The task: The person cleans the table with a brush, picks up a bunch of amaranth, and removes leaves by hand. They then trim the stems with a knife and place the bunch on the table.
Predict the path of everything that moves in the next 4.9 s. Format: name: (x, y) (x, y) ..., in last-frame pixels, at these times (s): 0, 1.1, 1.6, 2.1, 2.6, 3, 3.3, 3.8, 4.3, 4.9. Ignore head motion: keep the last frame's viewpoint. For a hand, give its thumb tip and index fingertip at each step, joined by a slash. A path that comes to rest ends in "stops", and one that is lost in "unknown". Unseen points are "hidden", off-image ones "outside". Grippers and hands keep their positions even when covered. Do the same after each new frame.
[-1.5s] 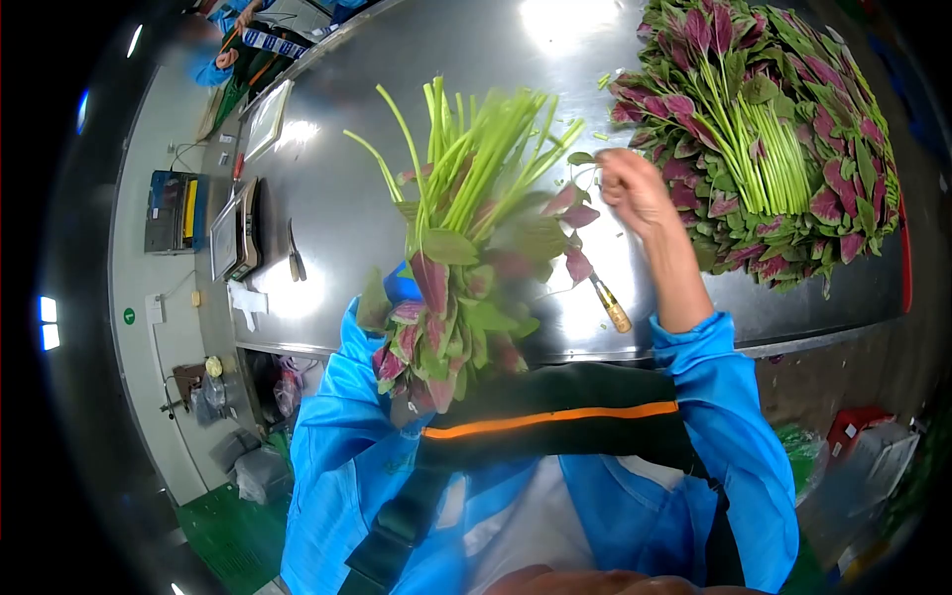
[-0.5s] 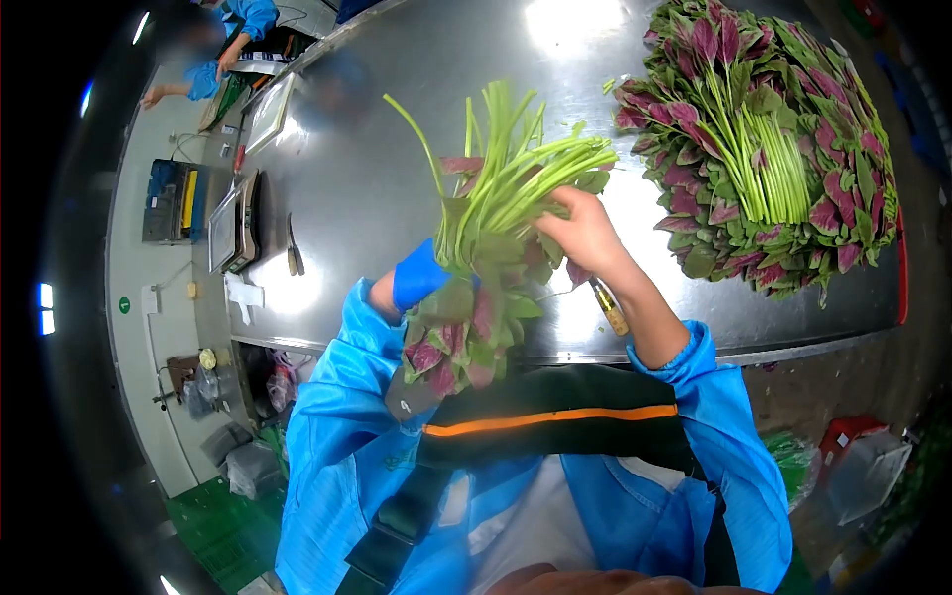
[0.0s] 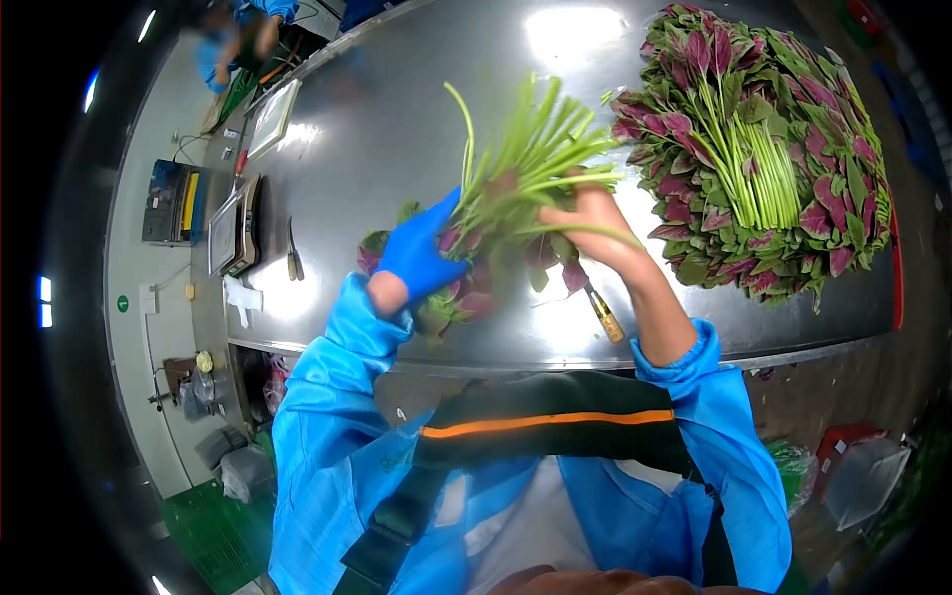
bunch of red-green amaranth: (494, 208) (465, 207) (451, 212) (454, 212) (460, 215) (486, 214) (481, 219) (485, 241) (471, 259) (539, 248)
left hand: (467, 257)/(463, 186) (457, 213)/(448, 159) (440, 227)/(438, 171) (443, 252)/(424, 195) (450, 253)/(427, 195) (478, 252)/(450, 197) (469, 259)/(444, 203) (488, 255)/(491, 229) (468, 279)/(490, 246) (531, 295)/(516, 226)
right hand: (555, 208)/(553, 184) (544, 187)/(547, 187) (546, 206)/(545, 187) (601, 226)/(613, 209) (639, 174)/(621, 165) (538, 182)/(539, 170) (576, 181)/(578, 184) (521, 220)/(524, 200) (622, 188)/(638, 167) (559, 176)/(534, 162)

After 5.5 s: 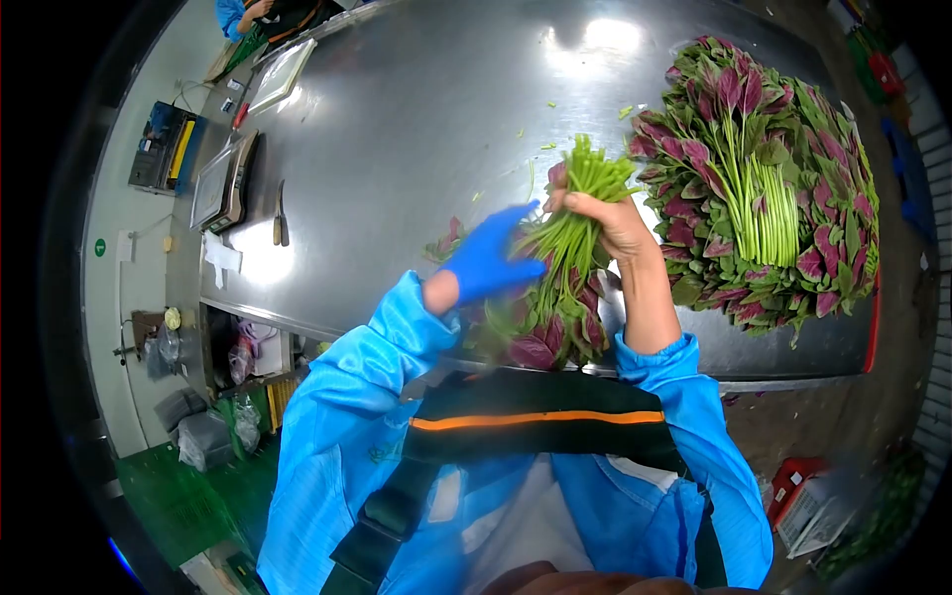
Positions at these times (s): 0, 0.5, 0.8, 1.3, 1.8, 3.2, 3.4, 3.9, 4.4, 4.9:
bunch of red-green amaranth: (558, 268) (613, 135) (510, 222) (520, 241) (524, 260) (540, 282) stops
left hand: (542, 269)/(532, 203) (474, 249)/(483, 228) (473, 265)/(502, 259) (507, 316)/(525, 300) (500, 339)/(514, 326) (495, 363)/(493, 357) (472, 350)/(467, 344) (592, 344)/(622, 331) (543, 302)/(565, 291) (593, 338)/(625, 330)
right hand: (568, 197)/(557, 171) (528, 186)/(508, 164) (495, 302)/(466, 289) (514, 286)/(526, 277) (519, 325)/(531, 310) (587, 344)/(604, 334) (606, 357)/(610, 341) (589, 407)/(585, 392) (587, 364)/(603, 353) (597, 371)/(597, 354)

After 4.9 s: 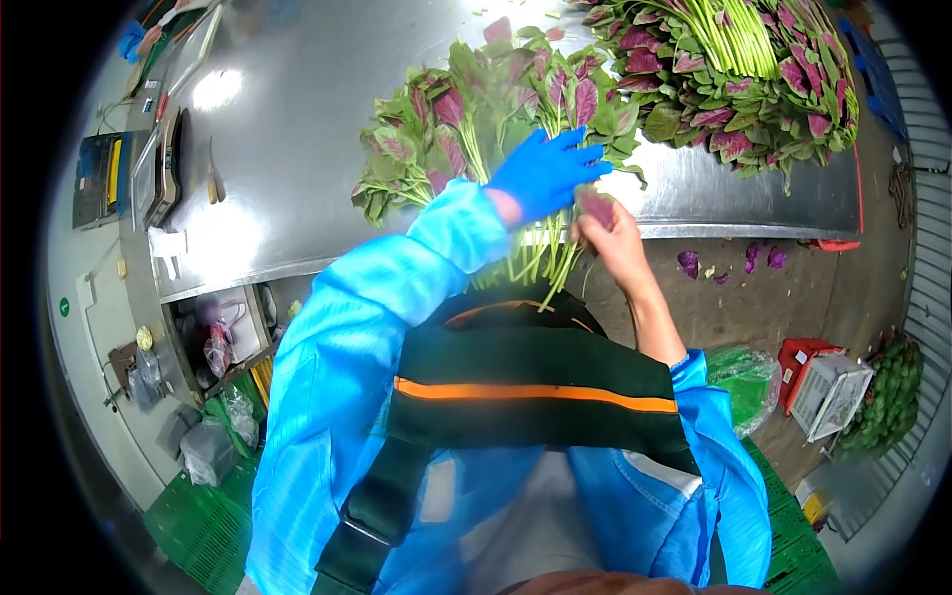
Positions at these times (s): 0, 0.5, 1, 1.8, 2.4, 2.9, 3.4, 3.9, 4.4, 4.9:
handful of loose amaranth leaves: hidden hidden hidden hidden hidden (499, 169) (536, 153) (497, 225) (488, 159) (507, 198)
left hand: (568, 182)/(604, 166) (574, 152)/(598, 131) (579, 162)/(602, 149) (519, 115)/(534, 98) (466, 177)/(488, 146) (441, 183)/(457, 157) (442, 180)/(457, 154) (509, 195)/(530, 173) (442, 135)/(459, 111) (490, 167)/(501, 144)
right hand: (581, 215)/(577, 197) (619, 222)/(622, 196) (582, 211)/(583, 197) (691, 187)/(720, 150) (527, 183)/(533, 178) (504, 181)/(524, 177) (515, 193)/(519, 176) (483, 247)/(488, 248) (493, 190)/(514, 184) (514, 235)/(502, 222)

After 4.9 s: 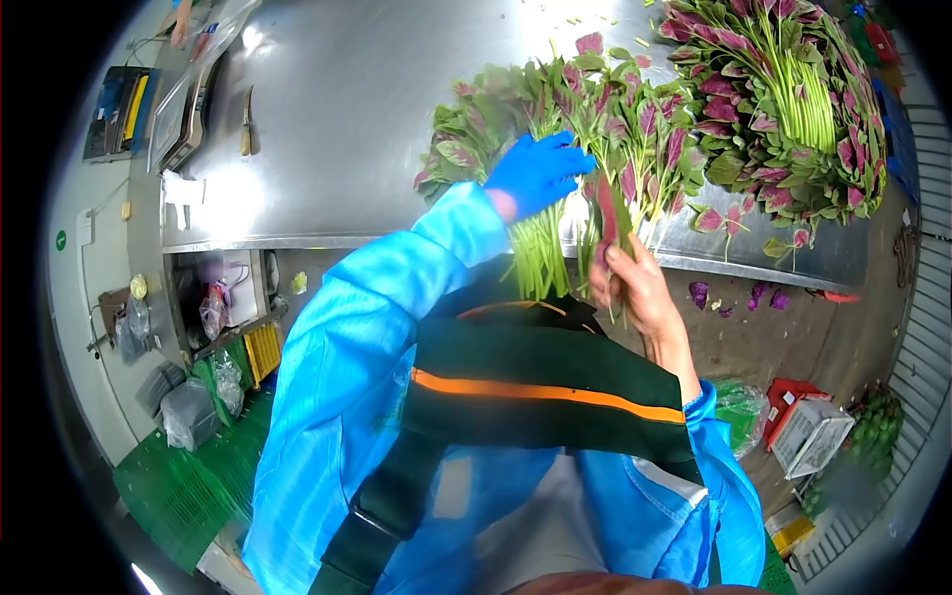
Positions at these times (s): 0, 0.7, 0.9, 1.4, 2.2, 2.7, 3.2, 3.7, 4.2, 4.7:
handful of loose amaranth leaves: (608, 216) (565, 175) (543, 203) (504, 156) (576, 231) (719, 206) stops
left hand: (576, 178)/(589, 157) (485, 164)/(494, 139) (510, 204)/(519, 161) (470, 211)/(483, 187) (540, 208)/(565, 175) (451, 148)/(468, 132) (509, 155)/(526, 134) (531, 178)/(556, 157) (504, 232)/(521, 208) (513, 243)/(536, 219)
right hand: (610, 252)/(594, 236) (550, 198)/(549, 186) (542, 237)/(537, 225) (504, 192)/(534, 177) (570, 263)/(566, 258) (599, 201)/(623, 174) (533, 191)/(550, 178) (576, 260)/(571, 248) (574, 196)/(586, 187) (607, 216)/(602, 209)

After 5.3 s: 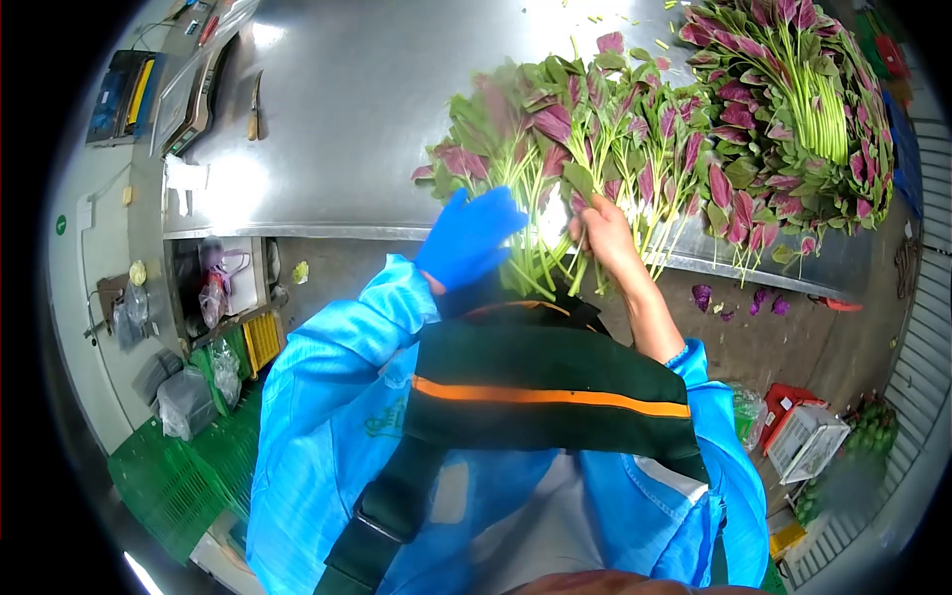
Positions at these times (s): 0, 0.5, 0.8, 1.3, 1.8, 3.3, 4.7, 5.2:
left hand: (501, 249)/(524, 218) (510, 233)/(528, 199) (547, 234)/(569, 202) (518, 239)/(526, 216) (505, 240)/(471, 236) (548, 214)/(556, 208) (536, 237)/(534, 243) (535, 225)/(534, 238)
right hand: (587, 210)/(572, 196) (560, 203)/(558, 196) (587, 235)/(582, 223) (732, 244)/(740, 239) (635, 237)/(642, 243) (526, 269)/(529, 263) (529, 202)/(529, 204) (536, 208)/(539, 208)

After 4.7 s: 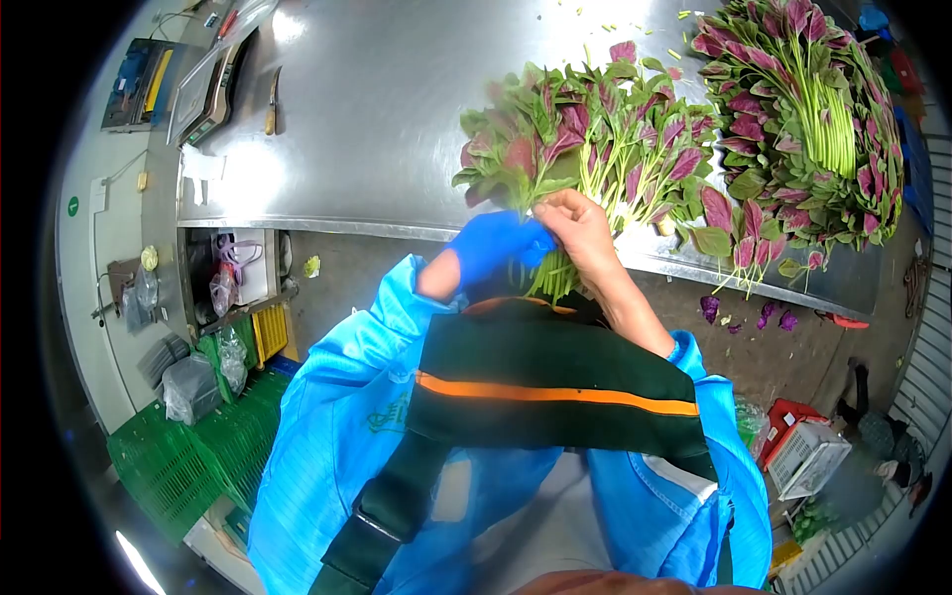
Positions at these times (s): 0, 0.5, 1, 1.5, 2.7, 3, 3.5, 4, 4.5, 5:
bunch of red-green amaranth: (577, 161) (575, 162) (573, 159) (577, 163) (577, 163) (580, 161) (579, 169) (590, 160) (592, 150) (606, 138)
left hand: (542, 241)/(540, 247) (541, 230)/(541, 242) (535, 238)/(543, 244) (527, 259)/(535, 247) (515, 206)/(520, 199) (525, 210)/(525, 207) (493, 219)/(501, 219) (573, 210)/(556, 195) (579, 195)/(571, 201) (602, 155)/(603, 174)
right hand: (537, 207)/(537, 209) (543, 213)/(547, 212) (540, 229)/(547, 228) (673, 172)/(665, 186) (511, 234)/(517, 231) (552, 252)/(554, 250) (618, 232)/(617, 246) (590, 206)/(593, 230) (592, 202)/(588, 222) (625, 180)/(620, 176)

